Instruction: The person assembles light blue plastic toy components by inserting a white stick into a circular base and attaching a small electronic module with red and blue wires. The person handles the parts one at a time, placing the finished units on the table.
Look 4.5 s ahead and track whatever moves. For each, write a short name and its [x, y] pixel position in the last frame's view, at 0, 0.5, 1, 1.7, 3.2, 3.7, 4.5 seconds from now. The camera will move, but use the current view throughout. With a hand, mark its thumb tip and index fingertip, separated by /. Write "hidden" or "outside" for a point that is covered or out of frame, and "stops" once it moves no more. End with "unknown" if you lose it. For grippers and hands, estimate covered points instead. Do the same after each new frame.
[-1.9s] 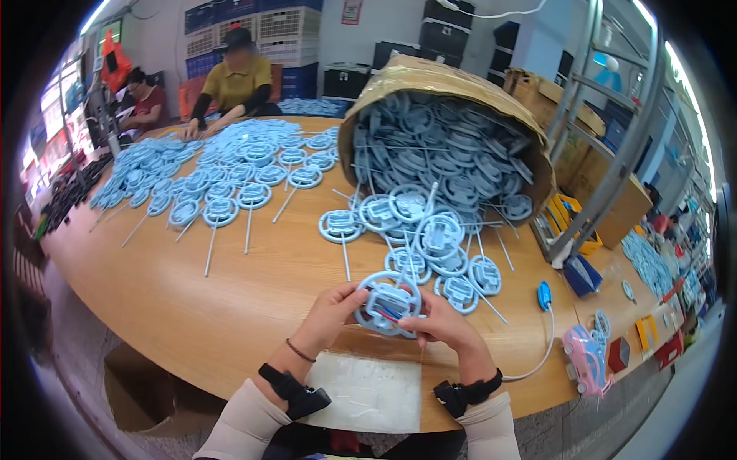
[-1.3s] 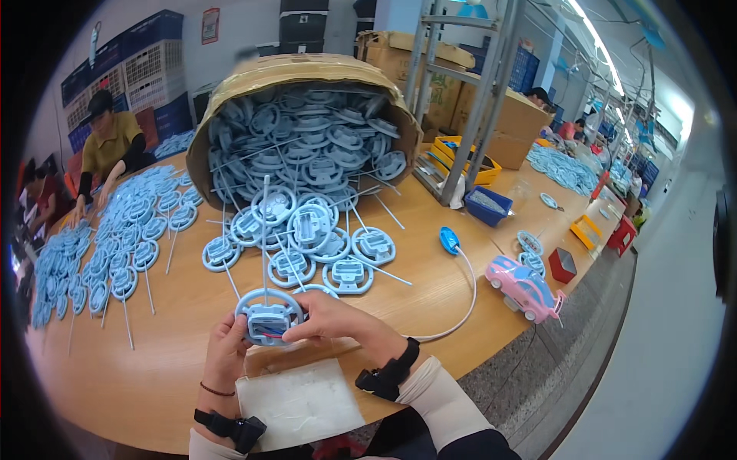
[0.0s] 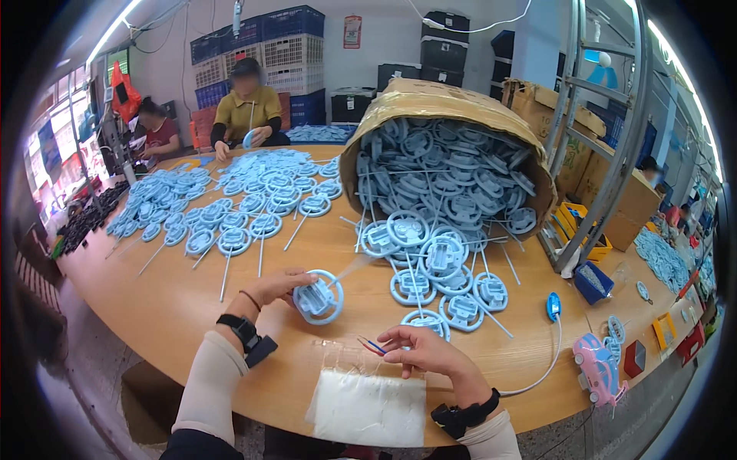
red and blue wire leads: [373, 346] [365, 345] [365, 347] hidden [389, 335] [388, 338] [375, 337]
light blue toy steering wheel: [318, 297] [352, 326] [367, 331] hidden hidden hidden hidden
light blue toy steering wheel: [424, 329] [424, 329] [424, 329] [420, 336] [389, 322] [389, 324] [380, 322]
left hand: [315, 276]/[315, 287] [333, 312]/[342, 314] [339, 317]/[349, 320] [334, 254]/[345, 262] [360, 307]/[363, 304] [364, 308]/[369, 306] [352, 308]/[363, 307]
right hand: [387, 357]/[380, 340] [380, 355]/[382, 313] [376, 355]/[376, 342] [429, 309]/[436, 312] [403, 348]/[411, 298] [399, 350]/[394, 320] [388, 347]/[384, 327]

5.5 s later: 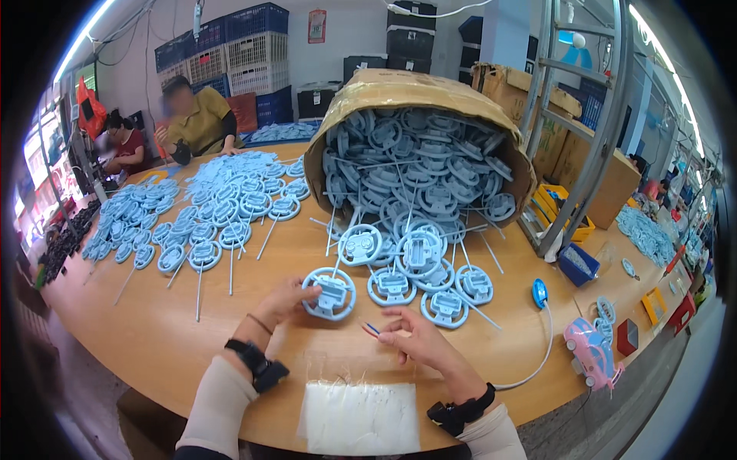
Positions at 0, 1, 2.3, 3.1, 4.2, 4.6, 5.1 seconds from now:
red and blue wire leads: [372, 331] [366, 347] [359, 349] [383, 317] [378, 320] [376, 322] [373, 335]
light blue toy steering wheel: [328, 294] [369, 335] [360, 334] hidden hidden hidden hidden
light blue toy steering wheel: [359, 244] [359, 244] [359, 244] [353, 262] [378, 333] [375, 333] [366, 321]
left hand: [319, 289]/[320, 288] [339, 322]/[350, 319] [319, 316]/[328, 312] [365, 278]/[337, 246] [354, 333]/[368, 316] [355, 335]/[363, 316] [337, 314]/[341, 296]
right hand: [382, 336]/[385, 317] [376, 357]/[374, 342] [373, 358]/[373, 348] [393, 327]/[396, 327] [388, 332]/[390, 331] [388, 331]/[390, 330] [389, 344]/[401, 291]

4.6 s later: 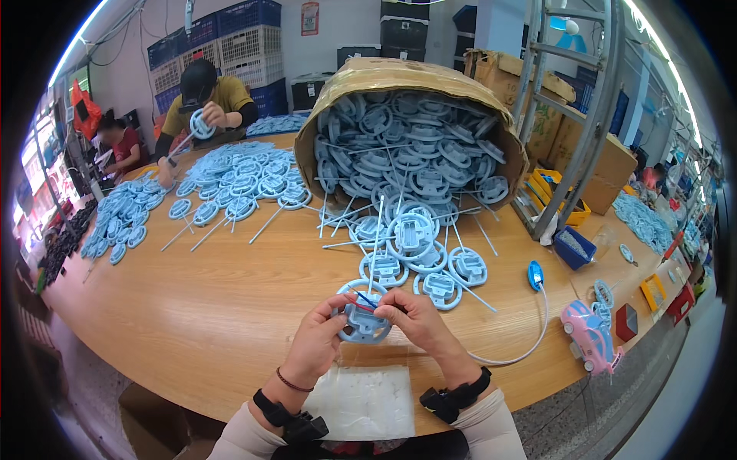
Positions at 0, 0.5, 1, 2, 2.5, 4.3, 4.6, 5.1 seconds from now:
red and blue wire leads: [366, 302] [364, 316] [366, 330] [365, 321] [412, 266] [385, 293] [378, 304] [370, 303]
light blue toy steering wheel: [363, 312] [352, 299] [364, 312] [297, 269] hidden hidden hidden hidden
light blue toy steering wheel: [410, 233] [410, 233] [410, 233] [410, 233] [409, 234] [354, 283] [358, 288] [359, 290]
left hand: [346, 317]/[353, 297] [326, 296]/[331, 278] [340, 307]/[350, 298] [270, 254]/[284, 251] [414, 252]/[392, 215] [330, 282]/[341, 280] [334, 285]/[344, 281] [334, 288]/[344, 282]
right hand: [378, 312]/[380, 311] [379, 325]/[391, 272] [377, 334]/[374, 313] [377, 334]/[378, 326] [415, 282]/[416, 274] [405, 301]/[406, 296] [396, 310]/[399, 302] [391, 310]/[399, 306]

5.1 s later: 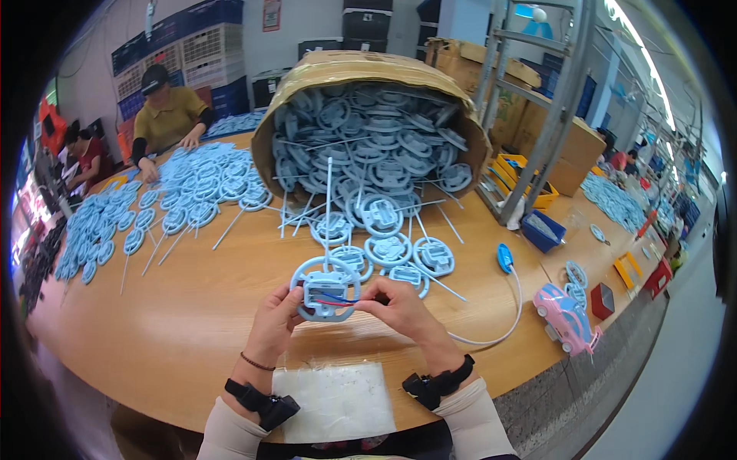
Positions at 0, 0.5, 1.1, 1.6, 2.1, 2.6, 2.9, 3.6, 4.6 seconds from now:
red and blue wire leads: [337, 301] [333, 307] [326, 303] [369, 277] [380, 271] [363, 280] [344, 309] [336, 316] [316, 315]
light blue toy steering wheel: [325, 289] [330, 292] [334, 293] [253, 252] hidden hidden hidden hidden hidden
light blue toy steering wheel: [350, 264] [350, 264] [350, 264] [350, 264] [355, 264] [343, 365] [311, 306] [319, 303] [310, 307]
left hand: [299, 289]/[310, 282] [291, 291]/[303, 284] [284, 285]/[306, 278] [222, 246]/[240, 240] [358, 265]/[326, 270] [321, 339]/[321, 348] [284, 298]/[289, 299] [292, 299]/[302, 293] [270, 293]/[292, 289]
right hand: [359, 307]/[367, 302] [353, 311]/[359, 304] [347, 310]/[354, 302] [379, 281]/[387, 278] [390, 282]/[399, 280] [376, 293]/[384, 287] [362, 317]/[369, 312] [354, 322]/[360, 317] [337, 323]/[342, 314]

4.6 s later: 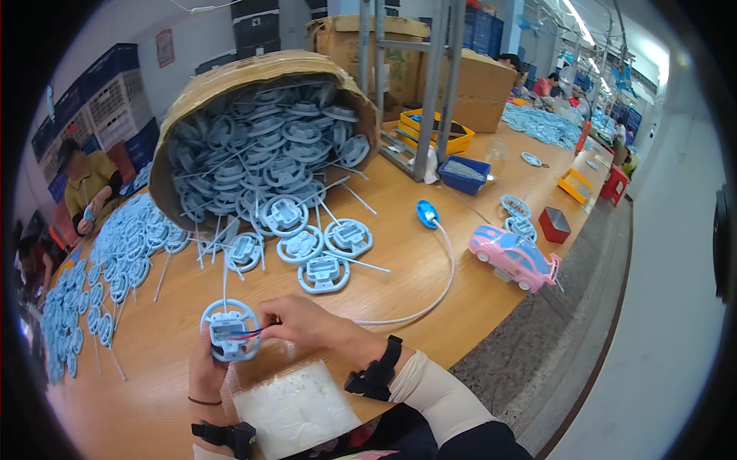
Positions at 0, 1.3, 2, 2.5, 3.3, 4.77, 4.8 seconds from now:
red and blue wire leads: [245, 335] [280, 279] [268, 272] [265, 317] [250, 326] [267, 300] [266, 301]
light blue toy steering wheel: [243, 252] [255, 273] [254, 313] [235, 313] [238, 316] hidden hidden
light blue toy steering wheel: hidden [216, 235] [216, 235] [216, 235] [216, 235] [218, 304] [218, 304]
left hand: [203, 326]/[222, 316] [267, 276]/[245, 265] [245, 314]/[256, 304] [223, 314]/[234, 304] [210, 315]/[234, 304] [219, 309]/[204, 290] [216, 305]/[200, 284]
right hand: [267, 336]/[269, 326] [295, 288]/[303, 282] [282, 286]/[290, 282] [285, 317]/[289, 311] [272, 328]/[279, 320] [283, 308]/[290, 302] [282, 308]/[289, 302]

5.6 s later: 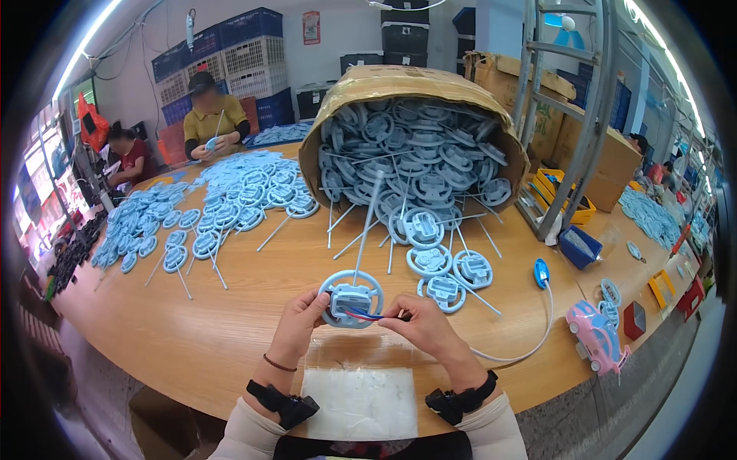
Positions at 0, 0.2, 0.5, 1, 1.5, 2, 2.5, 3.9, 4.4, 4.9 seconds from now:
red and blue wire leads: [365, 315] [365, 318] [361, 319] [349, 318] [501, 236] [495, 253] [508, 257] [495, 271] [506, 268] [517, 279]
light blue toy steering wheel: [472, 269] [472, 269] [472, 269] [472, 269] [472, 269] [461, 272] [410, 262] hidden hidden hidden
light blue toy steering wheel: [442, 291] [442, 291] [442, 291] [442, 291] [442, 291] [433, 298] [372, 295] [372, 295] hidden hidden
light blue toy steering wheel: [430, 259] [430, 259] [430, 259] [430, 259] [430, 259] [421, 268] [347, 271] hidden hidden hidden
light blue toy steering wheel: [423, 229] [423, 229] [423, 229] [423, 229] [423, 229] [405, 225] [371, 228] hidden hidden hidden
light blue toy steering wheel: hidden hidden hidden hidden hidden hidden hidden [494, 163] [489, 163] [504, 229]
left hand: [324, 295]/[334, 292] [328, 295]/[341, 294] [319, 296]/[339, 295] [310, 298]/[333, 289] [286, 196]/[293, 205] [457, 269]/[447, 254] [428, 190]/[425, 170] [419, 229]/[421, 193] [484, 171]/[473, 142] [489, 203]/[481, 202]
right hand: [383, 321]/[390, 318] [382, 323]/[390, 320] [376, 326]/[385, 320] [368, 329]/[375, 323] [508, 256]/[516, 256] [501, 269]/[509, 269] [515, 276]/[524, 273] [503, 288]/[512, 281] [516, 288]/[526, 279] [526, 296]/[536, 287]

